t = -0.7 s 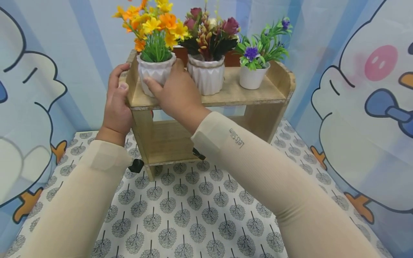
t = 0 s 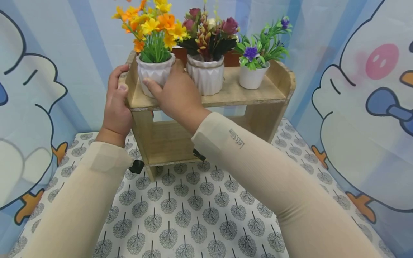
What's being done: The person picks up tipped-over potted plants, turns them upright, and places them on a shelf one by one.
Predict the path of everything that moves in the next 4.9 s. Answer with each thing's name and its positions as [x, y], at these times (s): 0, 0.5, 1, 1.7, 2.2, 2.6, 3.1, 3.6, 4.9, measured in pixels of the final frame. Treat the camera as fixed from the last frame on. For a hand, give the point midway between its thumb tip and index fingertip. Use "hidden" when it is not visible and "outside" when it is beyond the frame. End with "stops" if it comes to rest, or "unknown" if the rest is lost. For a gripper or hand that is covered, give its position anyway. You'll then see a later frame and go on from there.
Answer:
right hand: [164, 75] [165, 75] [165, 82] [170, 87] [178, 86] unknown

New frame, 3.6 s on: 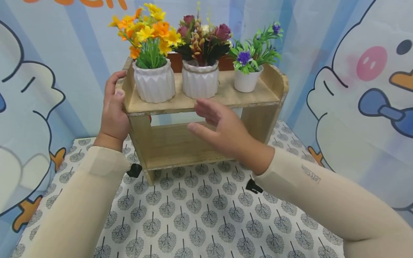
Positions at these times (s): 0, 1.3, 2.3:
left hand: [130, 84] [130, 85] [127, 99]
right hand: [194, 113] [236, 163] unknown

